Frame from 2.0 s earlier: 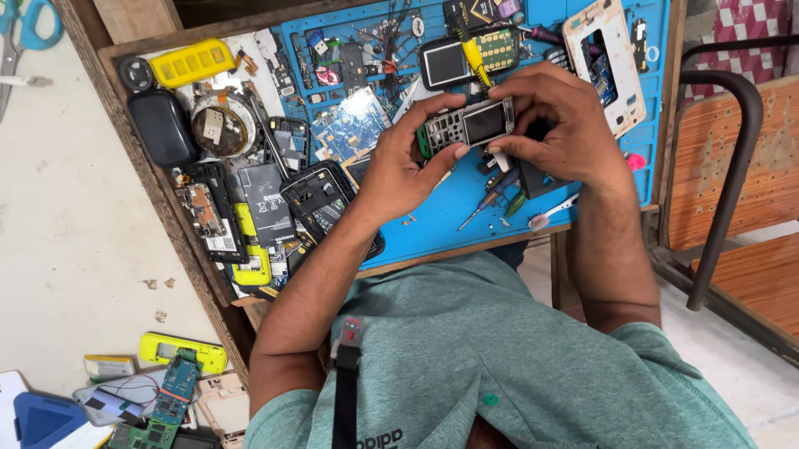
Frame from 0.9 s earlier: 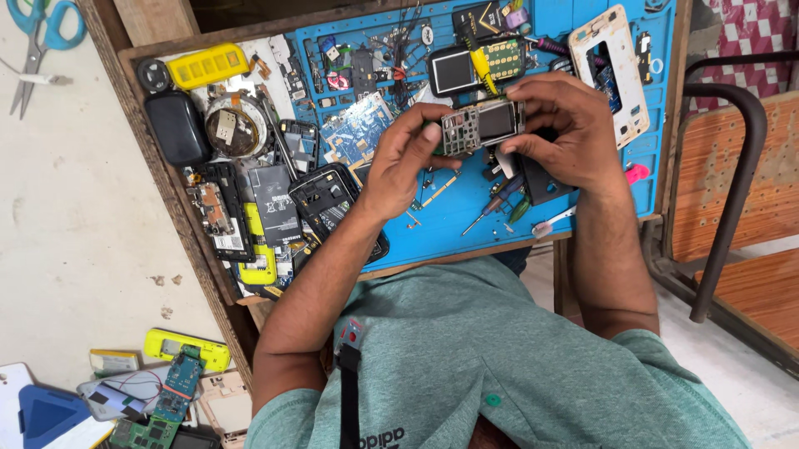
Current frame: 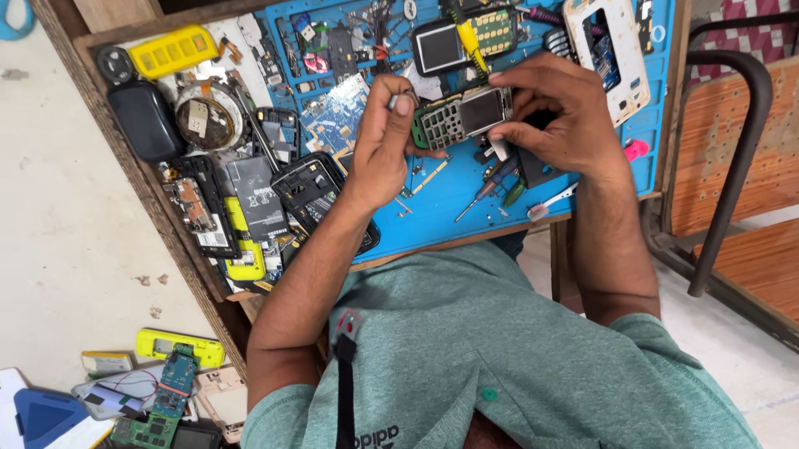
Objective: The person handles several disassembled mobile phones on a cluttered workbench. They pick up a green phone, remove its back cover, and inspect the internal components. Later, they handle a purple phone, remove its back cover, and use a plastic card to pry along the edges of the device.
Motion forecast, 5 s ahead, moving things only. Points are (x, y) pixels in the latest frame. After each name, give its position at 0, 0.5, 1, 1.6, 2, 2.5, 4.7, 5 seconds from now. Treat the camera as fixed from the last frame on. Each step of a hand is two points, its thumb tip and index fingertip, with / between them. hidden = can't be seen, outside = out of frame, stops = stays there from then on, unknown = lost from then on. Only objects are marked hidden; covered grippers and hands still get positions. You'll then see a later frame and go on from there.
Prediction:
green keypad phone body with screen: (459, 120) (463, 119) (465, 116) (473, 114) (509, 100) (481, 114) (367, 153) (372, 151)
silver metal keypad frame: (461, 118) (464, 117) (470, 111) (478, 112) (519, 100) (495, 111) (376, 156) (382, 152)
left hand: (402, 99)/(419, 101) (415, 97)/(424, 96) (430, 108)/(426, 106) (432, 111)/(429, 109) (445, 125)/(441, 111) (466, 132)/(471, 93) (360, 162)/(346, 119) (427, 122)/(302, 4)
right hand: (489, 139)/(494, 81) (488, 135)/(490, 71) (486, 125)/(498, 59) (486, 111)/(503, 70) (525, 102)/(547, 61) (503, 111)/(513, 61) outside (487, 52)/outside

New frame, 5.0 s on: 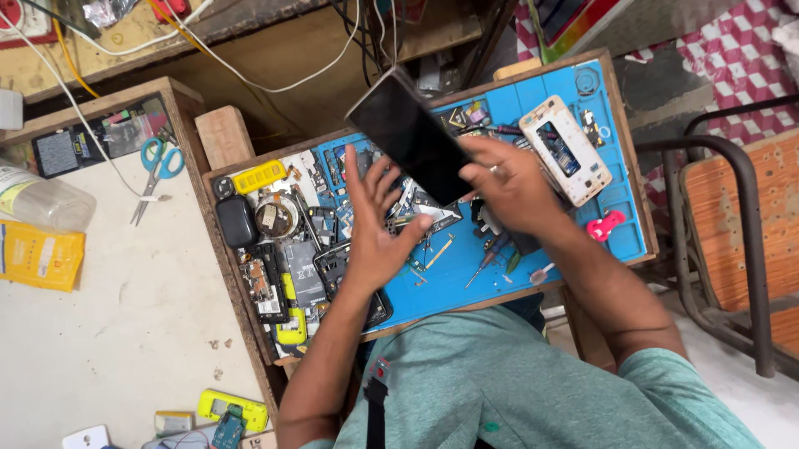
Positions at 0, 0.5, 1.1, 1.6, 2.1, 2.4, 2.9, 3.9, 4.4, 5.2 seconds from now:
purple smartphone: (412, 137) (371, 157) (368, 174) (359, 176) (354, 179) (357, 184) (420, 203) (440, 182) (441, 179) (404, 190)
clear phone case: (412, 137) (371, 157) (368, 174) (359, 176) (354, 179) (357, 184) (420, 203) (442, 182) (443, 179) (485, 168)
left hand: (429, 215)/(349, 152) (411, 170)/(326, 140) (417, 196)/(318, 146) (388, 200)/(364, 149) (378, 205)/(384, 164) (383, 210)/(387, 176) (436, 260)/(409, 161) (453, 225)/(390, 154) (451, 233)/(398, 151) (404, 235)/(420, 156)
right hand: (468, 170)/(463, 140) (435, 205)/(413, 160) (435, 213)/(405, 174) (418, 214)/(397, 189) (422, 215)/(394, 189) (415, 213)/(402, 194) (469, 197)/(444, 169) (473, 166)/(461, 147) (476, 162)/(462, 140) (508, 123)/(511, 93)

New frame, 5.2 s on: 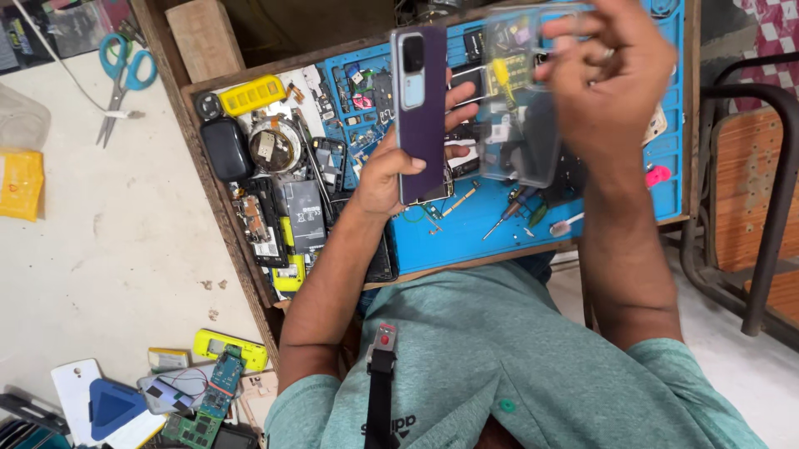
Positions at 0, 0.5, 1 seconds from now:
purple smartphone: (422, 115) (247, 171) (110, 298)
clear phone case: (524, 96) (452, 130) (256, 226)
left hand: (417, 172)/(444, 73) (236, 187)/(259, 120) (90, 319)/(92, 267)
right hand: (566, 38)/outside (459, 73)/(461, 44) (251, 186)/(229, 156)

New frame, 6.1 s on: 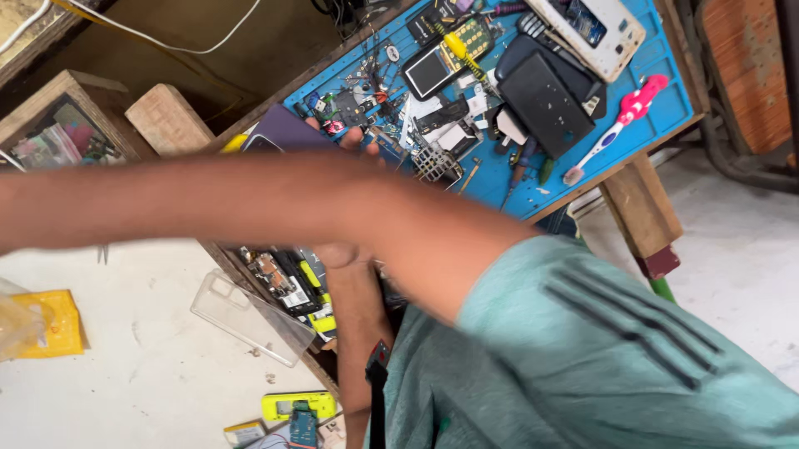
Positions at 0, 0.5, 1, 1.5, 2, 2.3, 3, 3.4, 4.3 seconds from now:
purple smartphone: (293, 140) (312, 176) (352, 196) (417, 178) (419, 175) (419, 174) (384, 152) (432, 193) (433, 185)
pale blue-grey plastic sheet: hidden (479, 188) (488, 95) (466, 50) (485, 52) (481, 55) (493, 88) (485, 92) (503, 83)
left hand: (317, 168)/(318, 129) (329, 190)/(325, 141) (365, 200)/(366, 172) (437, 185)/(431, 150) (440, 180)/(431, 143) (441, 180)/(433, 146) (364, 169)/(378, 117) (360, 267)/(382, 170) (444, 180)/(413, 136)

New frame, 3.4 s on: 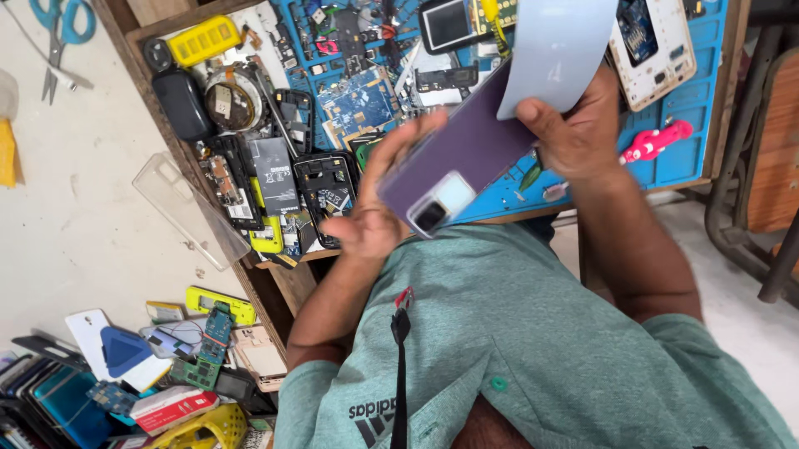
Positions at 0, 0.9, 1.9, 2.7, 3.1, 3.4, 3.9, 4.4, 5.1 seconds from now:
purple smartphone: (456, 150) (455, 142) stops
pale blue-grey plastic sheet: (558, 44) (585, 38) (627, 27) (628, 30) (641, 34) (658, 58) (631, 72) (639, 38) (611, 34)
left hand: (349, 211)/(406, 104) (471, 139)/(451, 76) (478, 140)/(449, 80) (478, 140)/(449, 81) (480, 140)/(448, 83) (479, 143)/(447, 88) (481, 145)/(448, 98) (479, 144)/(450, 104) (475, 143)/(447, 97)
right hand: (513, 107)/(510, 98) (518, 73)/(529, 68) (509, 80)/(525, 81) (508, 82)/(523, 86) (507, 83)/(522, 79) (503, 89)/(523, 88) (502, 87)/(524, 82) (499, 86)/(514, 88) (508, 83)/(510, 93)

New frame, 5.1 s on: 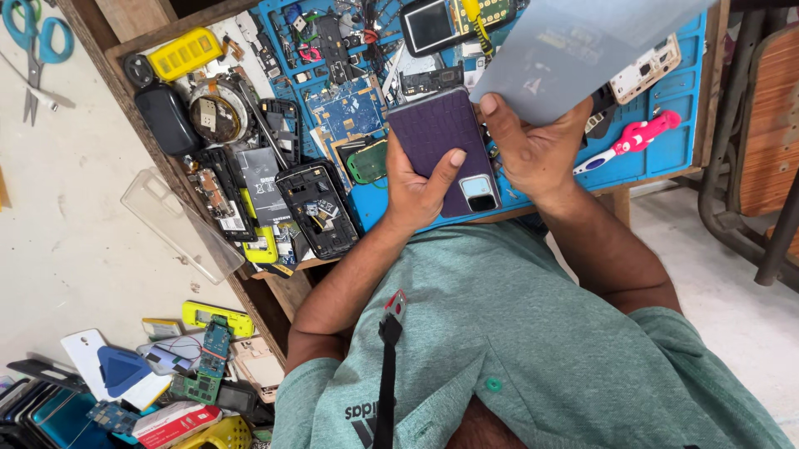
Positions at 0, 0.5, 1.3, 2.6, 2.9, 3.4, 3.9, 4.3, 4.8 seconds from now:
purple smartphone: (444, 151) (441, 150) (440, 152) (440, 166) (424, 165) (270, 171) (205, 180) (231, 168) (266, 156)
pale blue-grey plastic sheet: (581, 44) (591, 86) (523, 162) (578, 64) (593, 48) (523, 77) hidden hidden hidden
left hand: (460, 153)/(429, 109) (457, 157)/(430, 114) (458, 157)/(432, 118) (449, 161)/(436, 110) (426, 159)/(416, 114) (259, 192)/(264, 142) (168, 222)/(185, 150) (188, 209)/(208, 140) (237, 195)/(258, 134)
right hand: (485, 96)/(489, 104) (481, 113)/(494, 103) (459, 117)/(477, 96) (486, 117)/(487, 119) (526, 82)/(533, 72) (556, 82)/(565, 65) (494, 130)/(498, 110) (441, 155)/(437, 142) (518, 198)/(516, 188)

